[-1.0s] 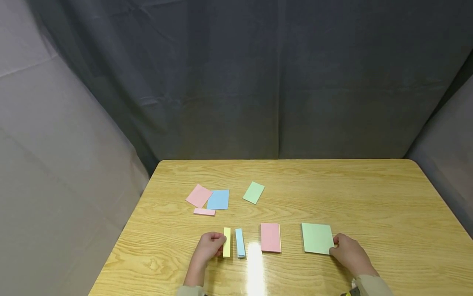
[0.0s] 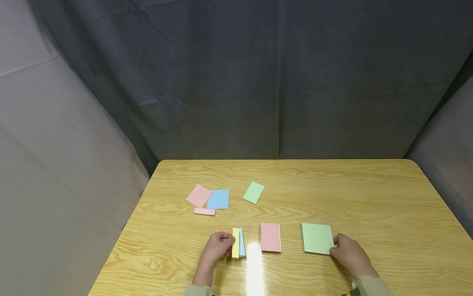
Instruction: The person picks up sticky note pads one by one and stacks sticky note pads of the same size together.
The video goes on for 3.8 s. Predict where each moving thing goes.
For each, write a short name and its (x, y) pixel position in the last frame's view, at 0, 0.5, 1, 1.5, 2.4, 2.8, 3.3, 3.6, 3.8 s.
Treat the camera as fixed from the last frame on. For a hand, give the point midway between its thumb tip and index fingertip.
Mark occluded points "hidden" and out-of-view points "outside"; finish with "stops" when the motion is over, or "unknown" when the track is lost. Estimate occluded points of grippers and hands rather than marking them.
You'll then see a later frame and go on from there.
left hand: (241, 236) (241, 233) (246, 235) (245, 232) (247, 235) (242, 226) (224, 212) (220, 208) (222, 206)

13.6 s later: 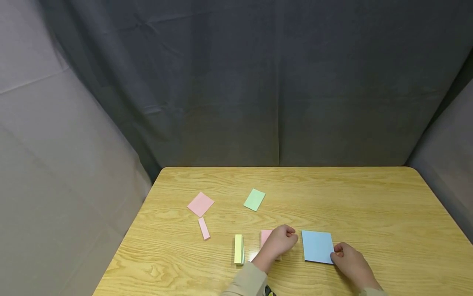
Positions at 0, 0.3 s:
left hand: (301, 231) (282, 219)

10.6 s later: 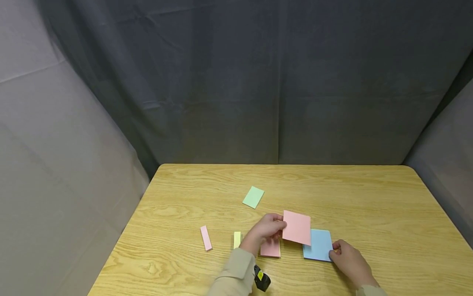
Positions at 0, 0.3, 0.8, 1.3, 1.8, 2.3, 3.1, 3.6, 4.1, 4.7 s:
square pink sticky note pad: hidden (300, 230) (306, 234) (314, 240) (317, 243) stops

